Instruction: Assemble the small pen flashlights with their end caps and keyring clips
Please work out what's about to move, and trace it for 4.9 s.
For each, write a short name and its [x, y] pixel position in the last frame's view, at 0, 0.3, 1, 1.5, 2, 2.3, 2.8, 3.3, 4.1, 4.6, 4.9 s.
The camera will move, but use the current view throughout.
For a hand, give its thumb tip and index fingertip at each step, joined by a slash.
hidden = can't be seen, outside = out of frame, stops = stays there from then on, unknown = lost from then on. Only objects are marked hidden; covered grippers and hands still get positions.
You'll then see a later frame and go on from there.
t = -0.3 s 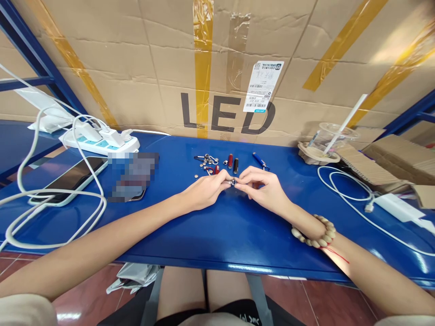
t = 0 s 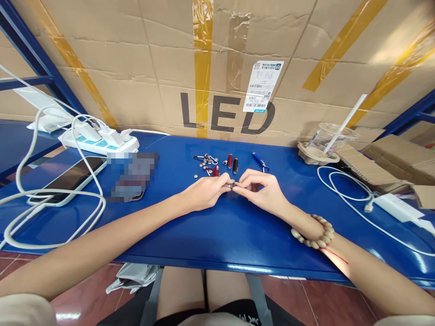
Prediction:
left hand: [228, 187]/[227, 188] [229, 188]/[229, 187] [230, 184]/[233, 182] [230, 184]/[234, 181] [229, 182]/[231, 181] [228, 183]/[233, 181] [229, 184]/[232, 184] [229, 181]/[231, 180] [228, 186]/[231, 187] stops
right hand: [233, 188]/[239, 193] [232, 188]/[241, 193] [232, 183]/[237, 186] [234, 184]/[236, 180] [235, 184]/[233, 183] [237, 183]/[234, 186] [237, 184]/[235, 187] [240, 183]/[233, 183] [238, 186]/[236, 190] [232, 186]/[239, 193] [230, 187]/[239, 192]

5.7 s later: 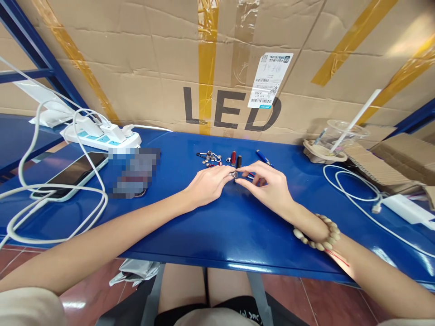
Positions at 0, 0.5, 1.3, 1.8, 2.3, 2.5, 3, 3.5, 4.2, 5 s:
small metal end cap with keyring clip: [235, 175] [236, 182] [236, 181] [236, 178] [235, 175] [236, 175] [236, 176] [238, 182] stops
left hand: [231, 176]/[236, 174] [233, 182]/[236, 181] [233, 182]/[239, 178] [232, 178]/[237, 175] [231, 175]/[234, 170] [231, 175]/[234, 172] [233, 176]/[235, 173] [235, 183]/[235, 183] [236, 186]/[234, 186] [235, 185]/[239, 182]
right hand: [238, 180]/[237, 172] [238, 183]/[240, 184] [236, 183]/[241, 187] [236, 178]/[241, 180] [242, 177]/[236, 171] [241, 177]/[236, 169] [243, 177]/[237, 174] [242, 181]/[241, 186] [236, 185]/[246, 191] [235, 186]/[244, 190]

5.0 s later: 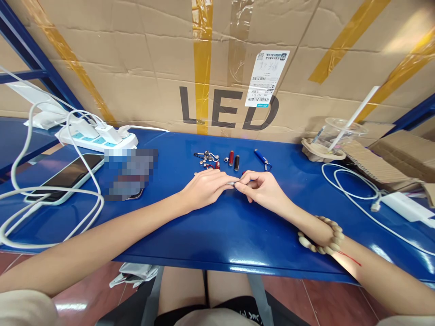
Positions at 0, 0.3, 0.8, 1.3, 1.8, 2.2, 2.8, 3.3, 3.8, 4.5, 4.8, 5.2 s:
small metal end cap with keyring clip: [235, 185] [234, 184] [233, 184] [232, 181] [209, 199] [203, 202] [217, 200] [218, 199] [217, 203] [217, 205] [219, 205] [218, 201]
left hand: [232, 185]/[237, 183] [232, 185]/[236, 183] [232, 184]/[235, 183] [230, 182]/[230, 181] [204, 203]/[206, 196] [198, 205]/[198, 198] [215, 207]/[219, 196] [214, 205]/[217, 208] [216, 206]/[216, 209] [216, 209]/[220, 197] [217, 209]/[219, 201] [217, 206]/[218, 198]
right hand: [232, 186]/[241, 190] [231, 187]/[241, 190] [231, 186]/[241, 191] [229, 182]/[237, 188] [208, 199]/[212, 202] [204, 207]/[204, 202] [214, 200]/[215, 202] [215, 201]/[218, 206] [218, 210]/[218, 198] [215, 217]/[217, 203] [216, 213]/[217, 201] [217, 211]/[215, 195]

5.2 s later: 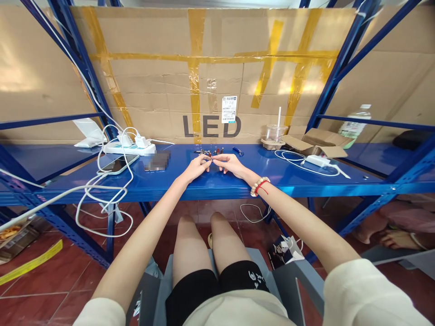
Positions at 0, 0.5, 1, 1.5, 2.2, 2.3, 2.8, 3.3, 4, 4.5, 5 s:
right hand: [212, 162]/[210, 159] [213, 160]/[211, 156] [215, 156]/[214, 154] [215, 154]/[214, 155] [214, 158]/[212, 157] [213, 159]/[212, 158] [212, 163]/[213, 162] [213, 161]/[214, 161] [213, 164]/[214, 162] stops

